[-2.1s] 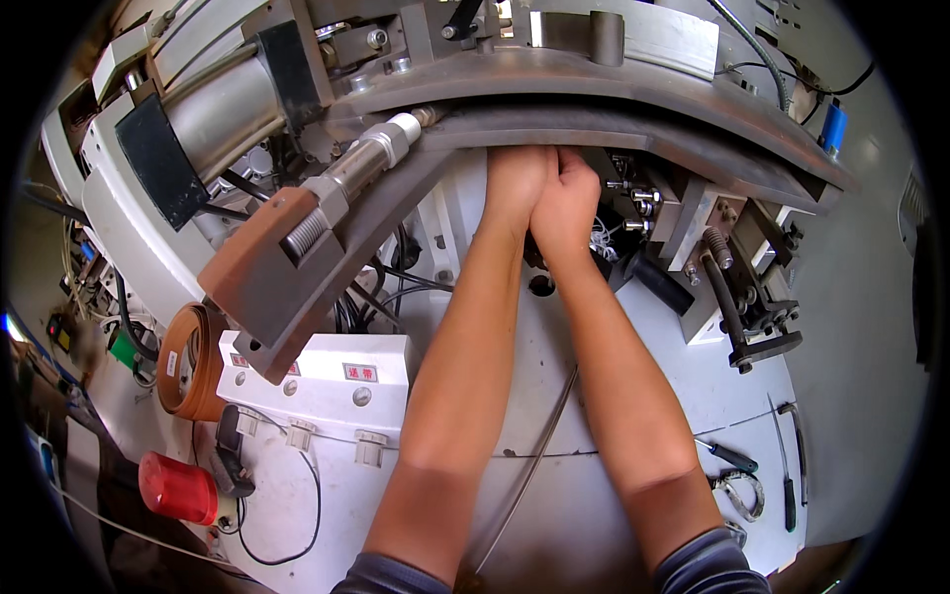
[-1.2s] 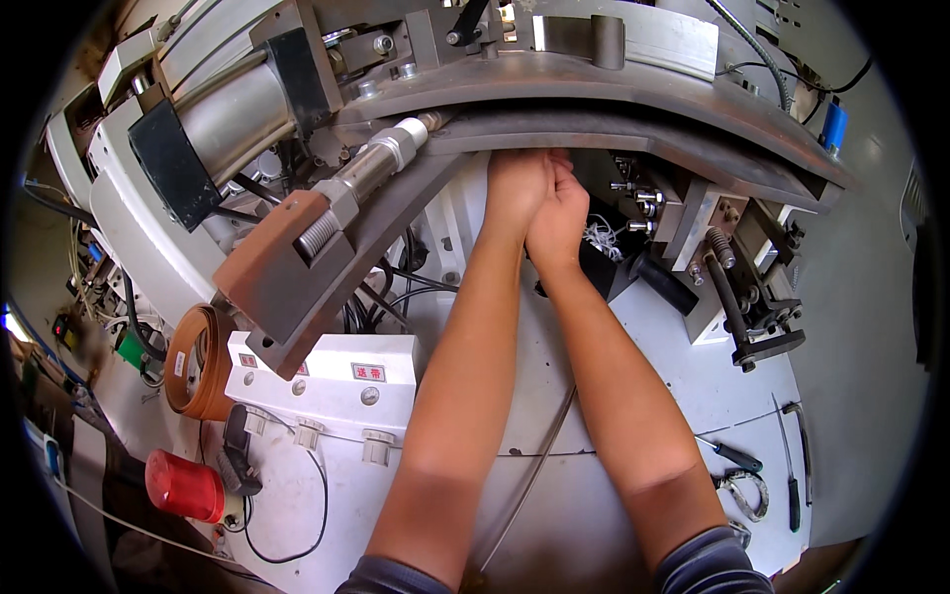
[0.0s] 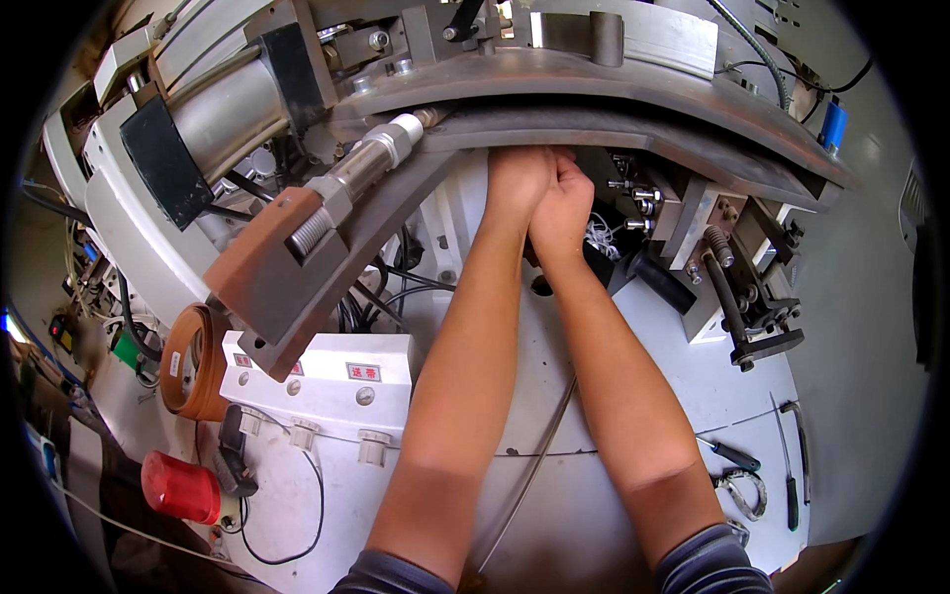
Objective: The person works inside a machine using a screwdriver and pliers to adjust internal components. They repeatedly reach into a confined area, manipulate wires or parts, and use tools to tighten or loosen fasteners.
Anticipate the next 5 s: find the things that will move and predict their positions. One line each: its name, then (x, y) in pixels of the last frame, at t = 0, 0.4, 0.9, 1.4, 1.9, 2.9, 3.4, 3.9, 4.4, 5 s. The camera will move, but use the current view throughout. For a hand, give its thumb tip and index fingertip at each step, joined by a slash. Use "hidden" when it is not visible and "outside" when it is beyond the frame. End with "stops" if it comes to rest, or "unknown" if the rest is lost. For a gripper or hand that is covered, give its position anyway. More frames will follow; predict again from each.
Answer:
left hand: (548, 146)/(548, 143) (547, 132)/(550, 137) (542, 152)/(552, 161) (548, 135)/(559, 144) (543, 135)/(546, 134) (545, 150)/(560, 157) (542, 128)/(539, 121) (556, 144)/(561, 147) (543, 139)/(561, 154) (545, 135)/(542, 126)

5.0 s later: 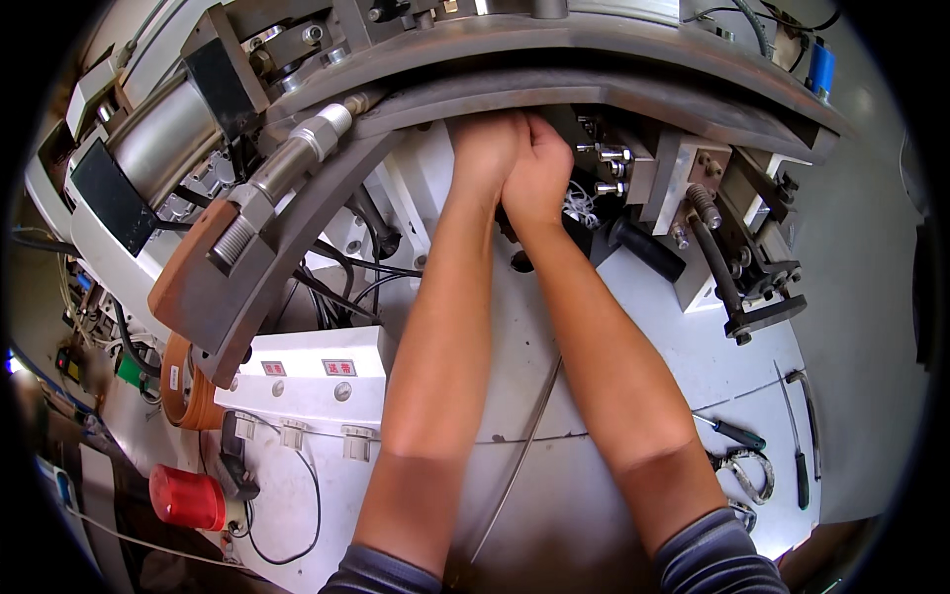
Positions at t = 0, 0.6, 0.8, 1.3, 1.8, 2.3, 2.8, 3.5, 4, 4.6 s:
left hand: (513, 105)/(510, 96) (514, 101)/(512, 96) (514, 96)/(505, 91) (519, 109)/(529, 108) (510, 96)/(518, 97) (508, 103)/(525, 110) (500, 97)/(507, 102) (510, 100)/(507, 95) (507, 113)/(527, 132) (496, 88)/(499, 90)
right hand: (514, 117)/(509, 117) (518, 114)/(514, 115) (518, 110)/(514, 113) (518, 119)/(511, 115) (520, 114)/(519, 111) (515, 122)/(513, 114) (505, 114)/(503, 107) (513, 114)/(515, 112) (511, 136)/(507, 129) (510, 112)/(507, 115)

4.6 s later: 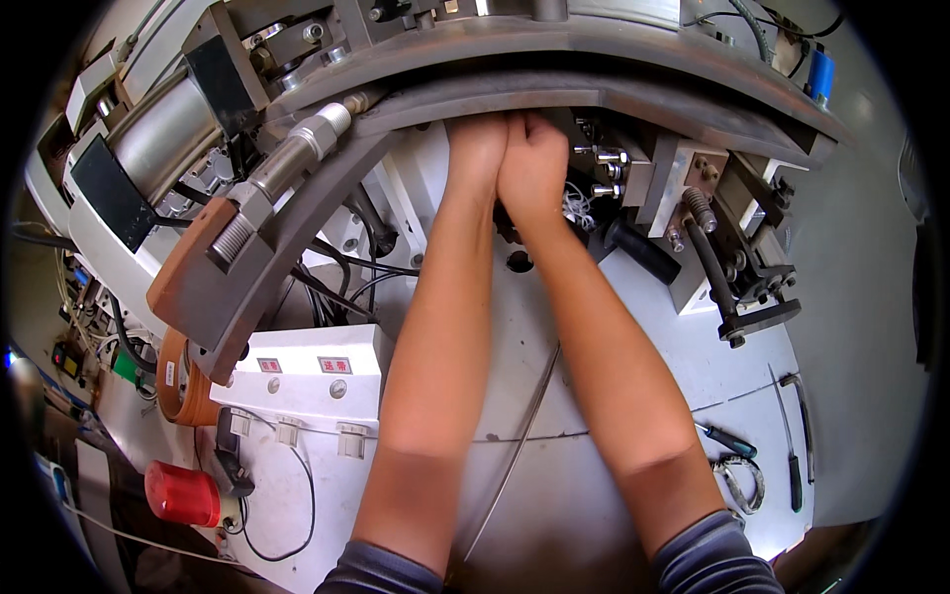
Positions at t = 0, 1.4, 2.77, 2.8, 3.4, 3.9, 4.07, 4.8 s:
left hand: (496, 89)/(498, 91) (476, 85)/(499, 86) (524, 93)/(526, 105) (526, 92)/(530, 107) (504, 89)/(503, 97) (485, 49)/(506, 62) (489, 48)/(499, 57) (560, 178)/(554, 176)
right hand: (509, 113)/(506, 117) (497, 117)/(494, 126) (513, 117)/(498, 110) (515, 118)/(500, 110) (480, 148)/(457, 147) (484, 169)/(462, 179) (476, 168)/(456, 177) (480, 197)/(457, 199)

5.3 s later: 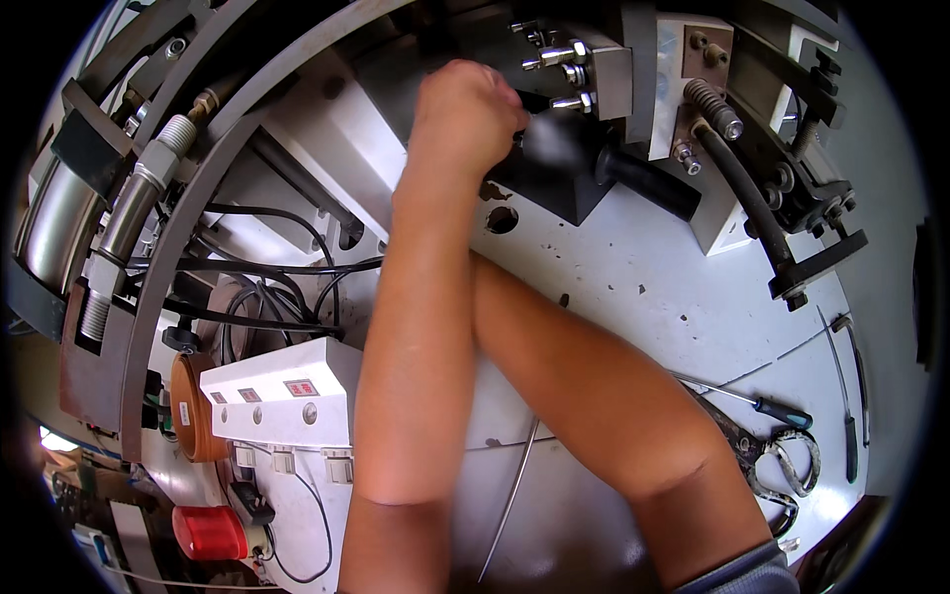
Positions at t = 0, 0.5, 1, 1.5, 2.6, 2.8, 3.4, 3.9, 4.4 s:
orange-handled screwdriver: hidden hidden hidden (466, 114) hidden hidden (429, 68) hidden hidden
left hand: (510, 113)/(502, 101) (462, 65)/(463, 62) (485, 53)/(474, 53) (482, 61)/(490, 59) (465, 62)/(459, 77) (505, 65)/(490, 63) (420, 49)/(431, 56) (428, 55)/(445, 65) (432, 55)/(439, 69)
right hand: (451, 162)/(437, 165) (419, 137)/(404, 138) (394, 142)/(420, 136) (422, 136)/(406, 148) (388, 149)/(388, 163) (405, 138)/(398, 133) (433, 82)/(423, 106) (443, 78)/(440, 84) (443, 80)/(437, 87)

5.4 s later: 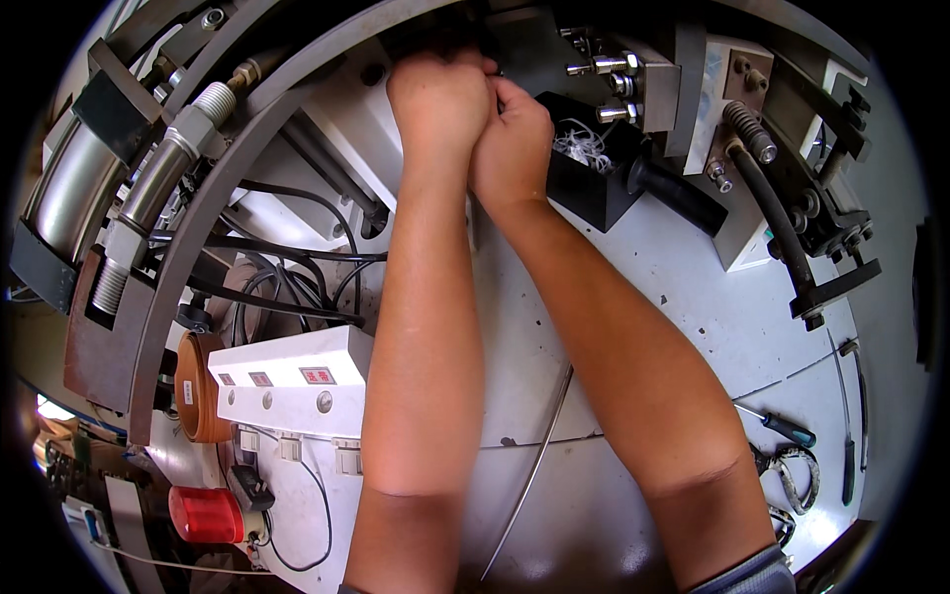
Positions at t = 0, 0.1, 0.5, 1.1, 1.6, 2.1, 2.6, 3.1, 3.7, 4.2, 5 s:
orange-handled screwdriver: hidden hidden hidden (479, 55) (491, 50) (503, 44) (515, 39) (515, 55) hidden hidden hidden
left hand: (469, 48)/(482, 66) (469, 46)/(482, 63) (468, 40)/(484, 55) (471, 22)/(484, 34) (469, 40)/(487, 52) (464, 34)/(472, 37) (460, 2)/(475, 0) (499, 27)/(496, 30) (499, 36)/(478, 52) (475, 46)/(481, 61) (473, 46)/(485, 65)
right hand: (482, 76)/(471, 86) (481, 75)/(472, 84) (477, 69)/(469, 68) (477, 68)/(472, 88) (481, 74)/(478, 77) (475, 61)/(478, 68) (511, 59)/(491, 76) (499, 74)/(488, 85) (458, 103)/(475, 93) (486, 72)/(475, 81) (485, 78)/(473, 79)

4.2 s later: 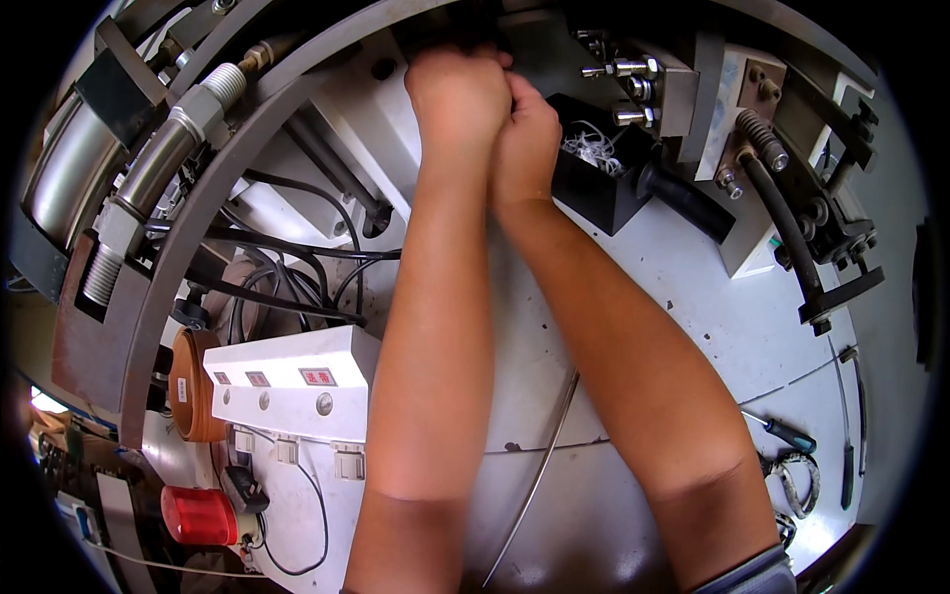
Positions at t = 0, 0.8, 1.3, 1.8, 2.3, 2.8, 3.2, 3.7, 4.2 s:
left hand: (488, 45)/(492, 61) (486, 45)/(496, 65) (460, 25)/(463, 30) (475, 47)/(471, 52) (489, 30)/(498, 46) (465, 17)/(461, 7) (485, 38)/(475, 37) (484, 36)/(481, 36) (484, 21)/(467, 18)
right hand: (499, 72)/(486, 81) (497, 78)/(484, 79) (483, 44)/(472, 52) (496, 53)/(485, 60) (501, 60)/(490, 63) (485, 41)/(487, 59) (494, 49)/(485, 66) (496, 49)/(492, 57) (487, 41)/(486, 64)

